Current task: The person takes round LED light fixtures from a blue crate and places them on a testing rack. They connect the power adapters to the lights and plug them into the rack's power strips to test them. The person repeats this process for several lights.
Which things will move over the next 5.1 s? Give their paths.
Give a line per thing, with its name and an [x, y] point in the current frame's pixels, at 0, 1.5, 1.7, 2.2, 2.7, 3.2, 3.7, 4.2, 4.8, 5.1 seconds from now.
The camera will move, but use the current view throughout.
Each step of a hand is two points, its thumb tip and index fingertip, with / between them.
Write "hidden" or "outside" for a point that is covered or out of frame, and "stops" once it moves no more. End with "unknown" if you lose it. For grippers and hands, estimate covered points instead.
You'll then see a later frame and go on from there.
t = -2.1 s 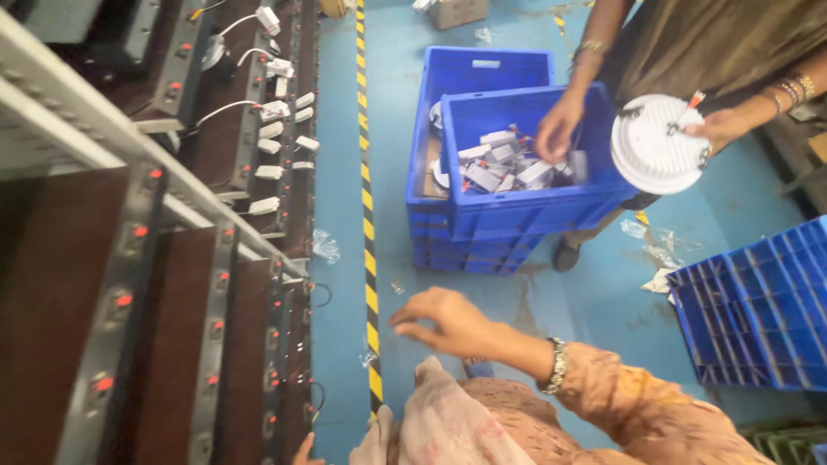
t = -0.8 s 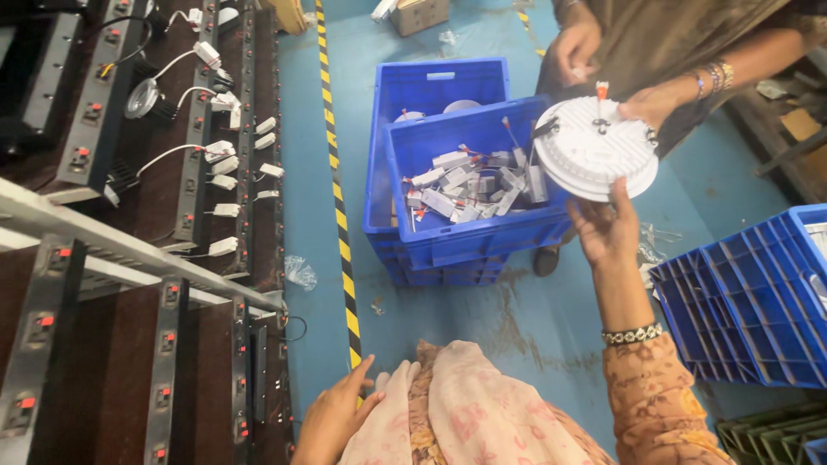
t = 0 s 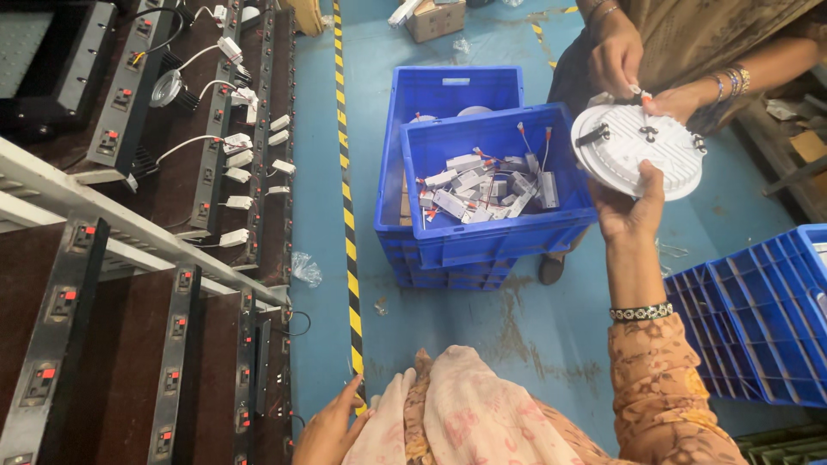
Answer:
round white LED light: [640, 150] [630, 149] [622, 162] [519, 283] [434, 342] outside hidden outside outside outside
round white LED light: hidden hidden hidden hidden hidden [342, 284] outside outside outside hidden
white and grey power adapter: hidden hidden hidden hidden hidden hidden outside [48, 246] [27, 192] outside
left hand: [369, 413]/[357, 371] [371, 413]/[358, 373] [373, 410]/[361, 370] [413, 378]/[373, 309] [394, 389]/[417, 383] outside unknown
right hand: [646, 166]/[634, 154] [626, 168]/[627, 155] [612, 195]/[621, 169] [569, 299]/[539, 245] [476, 255]/[448, 256] [369, 236]/[349, 237] outside outside outside outside

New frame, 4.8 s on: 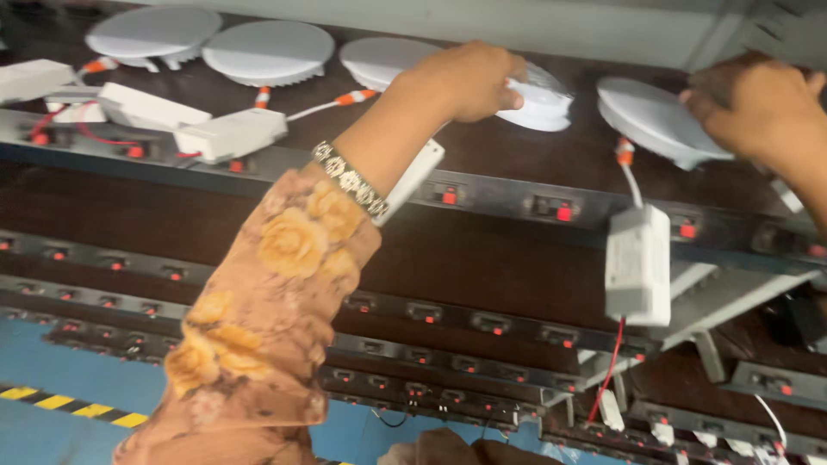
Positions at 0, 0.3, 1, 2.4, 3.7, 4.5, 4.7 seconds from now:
round white LED light: [532, 98] [509, 95] [509, 95] [525, 66] [513, 87] stops
round white LED light: [662, 120] [609, 125] stops
white power adapter: [413, 177] [388, 189] [404, 175] [388, 105] [387, 159] [413, 159] [412, 154]
white and grey power adapter: [638, 265] [578, 288] stops
left hand: [517, 103]/[519, 80] [405, 140]/[414, 78] [197, 334]/[208, 280] [313, 145]/[319, 130] [378, 190]/[369, 172] [363, 198]/[378, 191] [363, 225]/[363, 199]
right hand: [696, 97]/[709, 78] [560, 204]/[538, 160] [360, 264]/[351, 251] [570, 78]/[550, 45] [386, 182]/[383, 163] [396, 190]/[408, 188] [389, 188]/[396, 181]

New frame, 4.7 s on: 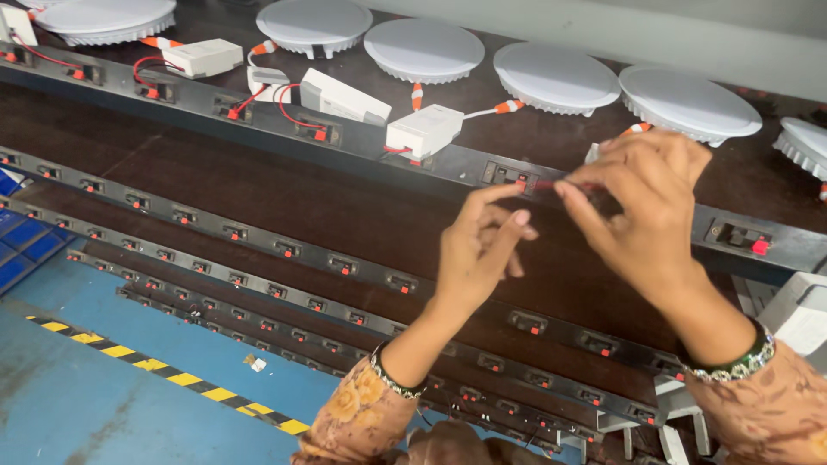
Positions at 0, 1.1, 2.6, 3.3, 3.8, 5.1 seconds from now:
white power adapter: [596, 158] hidden hidden [566, 152] [556, 146] [579, 164]
white and grey power adapter: [799, 305] hidden hidden hidden hidden [822, 305]
left hand: [522, 220]/[518, 195] [499, 231]/[518, 185] [491, 225]/[501, 176] [489, 228]/[503, 180] [495, 235]/[497, 177] [650, 383]/[659, 382]
right hand: [560, 188]/[575, 182] [551, 186]/[565, 180] [537, 174]/[541, 167] [534, 179]/[538, 168] [523, 184]/[529, 162] [677, 381]/[671, 348]

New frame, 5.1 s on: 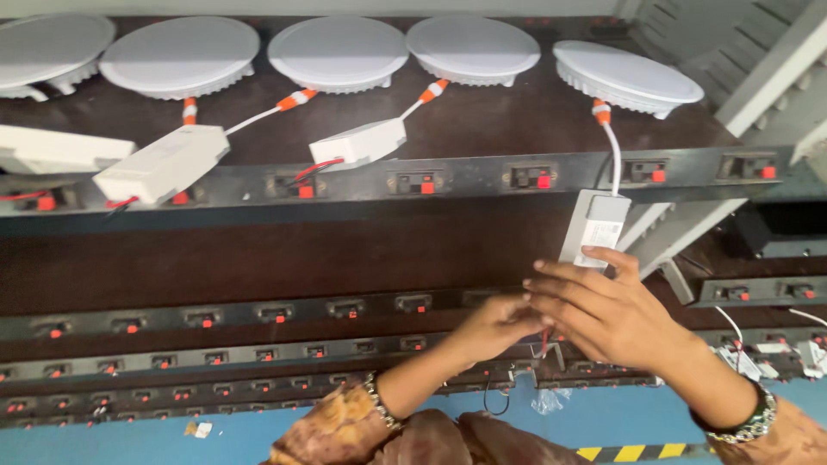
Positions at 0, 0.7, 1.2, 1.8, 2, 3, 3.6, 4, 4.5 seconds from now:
white and grey power adapter: [594, 232] hidden hidden hidden hidden hidden hidden [620, 182] [621, 179]
left hand: [544, 324]/[552, 319] [460, 261]/[470, 259] [449, 251]/[441, 201] [442, 240]/[450, 193] [440, 242]/[450, 193] [445, 243]/[449, 192] [437, 243]/[431, 190] stops
right hand: [549, 322]/[534, 295] [498, 249]/[496, 243] [481, 195]/[494, 203] [484, 194]/[499, 200] [486, 192]/[499, 199] [473, 200]/[484, 195] [479, 189]/[490, 182] [461, 187]/[464, 178] [462, 187]/[466, 184]

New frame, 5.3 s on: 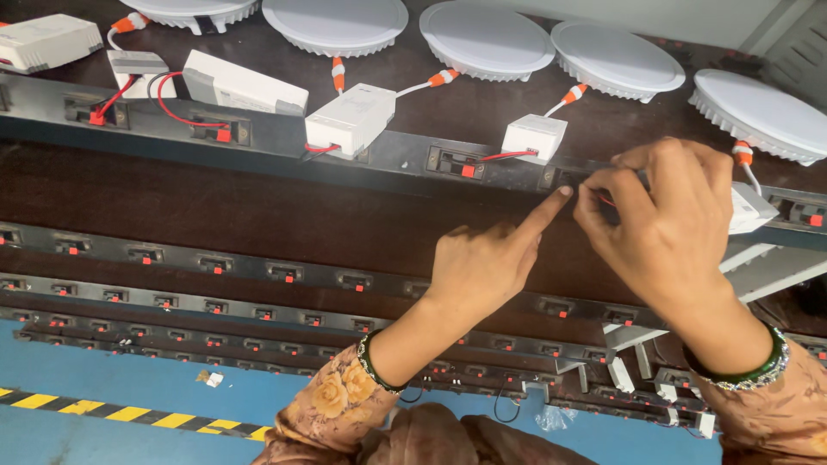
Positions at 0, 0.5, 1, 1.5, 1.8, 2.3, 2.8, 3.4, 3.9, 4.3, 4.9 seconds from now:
white power adapter: [534, 138] [534, 138] [534, 138] [534, 138] [534, 138] [522, 113] hidden hidden hidden [559, 147] [559, 147]
white and grey power adapter: [749, 208] [745, 209] [697, 215] [567, 146] [513, 117] stops
white power adapter: hidden hidden hidden hidden hidden hidden hidden hidden hidden outside [643, 385]
left hand: [533, 237]/[563, 188] [536, 248]/[557, 192] [706, 244]/[777, 212] [552, 106]/[561, 91] [636, 75]/[624, 22] [478, 74]/[485, 66] [641, 444]/[663, 424] [581, 415]/[620, 419] [597, 455]/[626, 446] outside outside
right hand: [589, 187]/[602, 185] [575, 215]/[595, 186] [695, 350]/[714, 344] [694, 365]/[706, 354] [669, 361]/[678, 349] [655, 365]/[664, 351] [698, 440]/[709, 428] unknown

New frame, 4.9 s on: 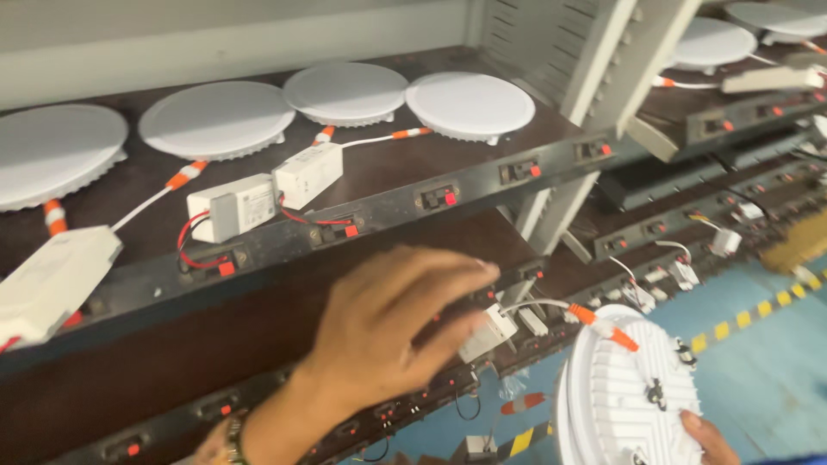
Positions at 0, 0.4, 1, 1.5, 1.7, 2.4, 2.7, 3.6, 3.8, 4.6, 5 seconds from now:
round white LED light: [470, 105] [492, 110] [460, 49] [442, 59] [431, 63] stops
round white LED light: [636, 394] [602, 333] [615, 282] [598, 281] [572, 283] [552, 308] [448, 171] [420, 120] [431, 119] [456, 114] [456, 114]
round white LED light: hidden hidden hidden hidden hidden [619, 305] [631, 246] [516, 102] [504, 99] [543, 100] [543, 100]
white power adapter: [486, 333] [491, 300] [527, 285] [532, 271] [528, 280] [501, 341] [470, 410] [424, 295] [423, 280] [468, 264] [469, 274]
white and grey power adapter: [481, 447] [496, 366] hidden hidden hidden hidden [542, 311] [531, 229] [524, 231] [582, 196] [582, 196]
left hand: [487, 325]/[488, 276] [458, 133]/[478, 106] [434, 77]/[436, 56] [424, 76]/[425, 51] [527, 229]/[530, 221] [543, 291]/[583, 271] [448, 237]/[407, 210] [414, 133]/[357, 115] [427, 164]/[402, 105] [438, 243]/[420, 203] [441, 344]/[430, 322]
right hand: [691, 416]/[658, 378] [642, 337]/[615, 316] [631, 278]/[602, 271] [611, 272]/[583, 269] [600, 270]/[573, 269] [595, 279]/[552, 268] [659, 221]/[640, 183] [558, 74]/[558, 49] [546, 99]/[549, 71] [557, 280]/[531, 271] [486, 363]/[446, 364]

